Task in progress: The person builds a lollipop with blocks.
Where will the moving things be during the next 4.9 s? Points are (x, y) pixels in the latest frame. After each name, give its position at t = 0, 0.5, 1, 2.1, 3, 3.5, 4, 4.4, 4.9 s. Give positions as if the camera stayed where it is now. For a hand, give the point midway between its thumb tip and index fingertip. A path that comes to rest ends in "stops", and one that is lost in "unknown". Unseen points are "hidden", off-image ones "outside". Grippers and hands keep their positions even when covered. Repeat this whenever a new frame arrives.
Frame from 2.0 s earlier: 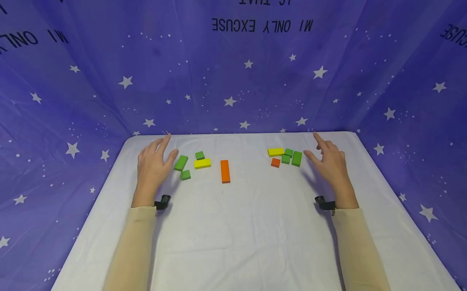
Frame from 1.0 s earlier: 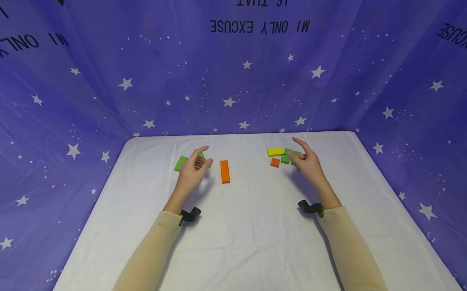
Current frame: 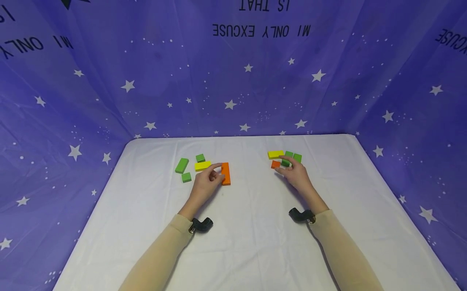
long orange block: (226, 174) (227, 175) (232, 180) (244, 191) (247, 193) stops
small orange cube: (276, 165) (276, 165) (275, 165) (274, 166) (263, 168) (255, 171) (248, 174) stops
left hand: (222, 171) (225, 175) (232, 181) (244, 192) (246, 194) stops
right hand: (278, 163) (278, 165) (278, 166) (276, 166) (264, 168) (256, 171) (248, 173) stops

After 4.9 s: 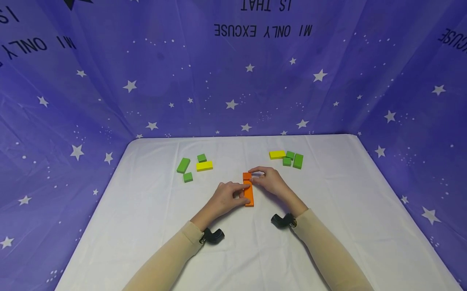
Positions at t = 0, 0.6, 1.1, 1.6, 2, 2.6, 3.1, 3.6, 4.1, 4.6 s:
right hand: (248, 177) (249, 177) (248, 177) (248, 176) (259, 168) (279, 157) (283, 153) (282, 155) stops

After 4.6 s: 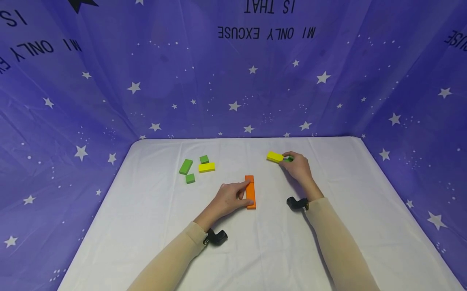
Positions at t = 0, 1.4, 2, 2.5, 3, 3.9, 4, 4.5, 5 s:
yellow rectangular block: (275, 157) (253, 167) (250, 171) stops
right hand: (281, 159) (260, 167) (255, 171) (255, 173) (255, 172) (254, 172) (254, 173) (255, 171) (266, 163)

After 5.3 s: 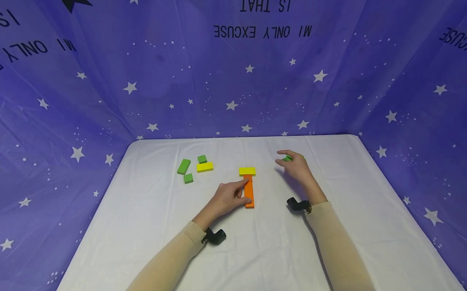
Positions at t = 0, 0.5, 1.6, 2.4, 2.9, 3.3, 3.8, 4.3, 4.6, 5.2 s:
small green cube: (287, 162) (287, 162) (285, 162) (276, 159) (266, 159) (260, 160) (254, 162) stops
right hand: (276, 156) (289, 157) (288, 162) (279, 158) (269, 159) (262, 160) (257, 161) (254, 162) stops

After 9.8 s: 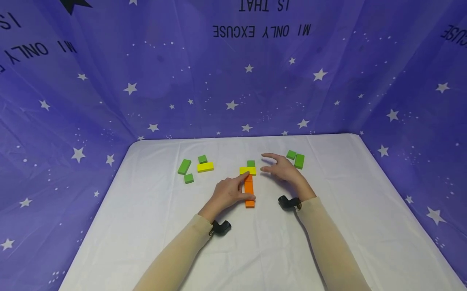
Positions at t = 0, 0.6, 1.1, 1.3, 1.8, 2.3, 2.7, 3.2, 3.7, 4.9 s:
small green cube: (291, 154) (291, 154) (291, 154) (291, 155) (290, 155) (286, 151) (281, 150) (271, 150) (259, 153) (251, 156)
right hand: (260, 162) (290, 150) (294, 154) (295, 155) (294, 155) (290, 152) (285, 150) (274, 150) (261, 153) (254, 156)

